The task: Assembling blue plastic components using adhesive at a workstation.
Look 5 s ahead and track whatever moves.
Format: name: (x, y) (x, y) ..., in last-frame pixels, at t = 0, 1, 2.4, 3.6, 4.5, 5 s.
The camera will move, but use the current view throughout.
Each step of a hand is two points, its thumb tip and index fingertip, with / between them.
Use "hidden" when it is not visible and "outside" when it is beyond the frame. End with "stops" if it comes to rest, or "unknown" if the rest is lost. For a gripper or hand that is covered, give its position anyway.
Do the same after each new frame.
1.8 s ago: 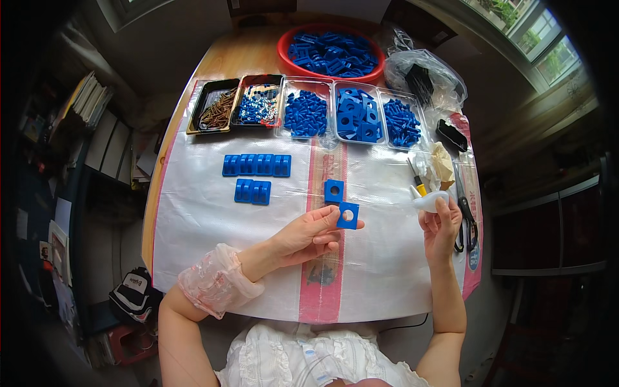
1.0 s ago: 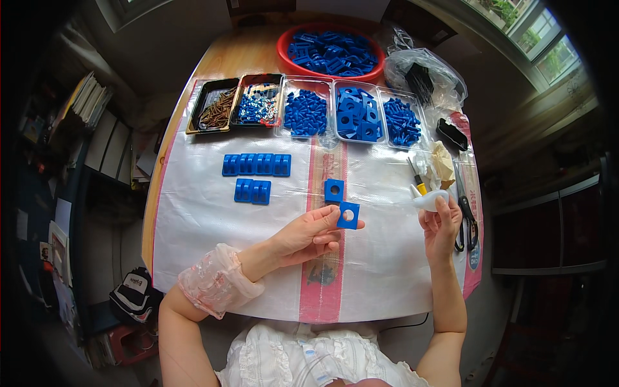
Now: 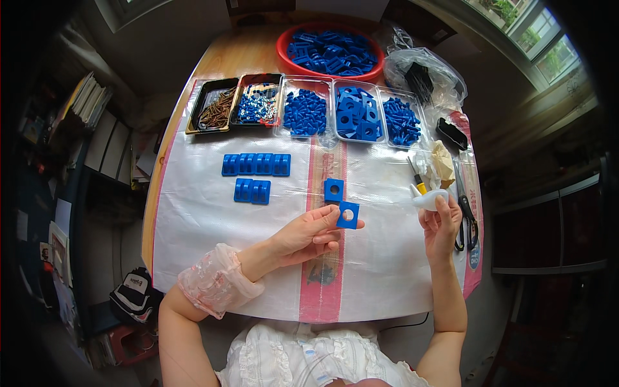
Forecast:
left hand: (335, 206)/(352, 216) (335, 205)/(353, 216) (331, 201)/(342, 208) (334, 202)/(346, 211) (333, 202)/(346, 212) unknown

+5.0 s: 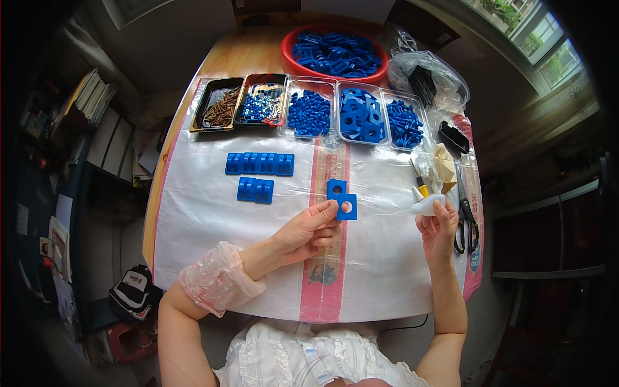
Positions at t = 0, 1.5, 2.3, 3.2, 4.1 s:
right hand: (437, 200)/(429, 205) (440, 201)/(431, 205) (425, 203)/(418, 206) stops

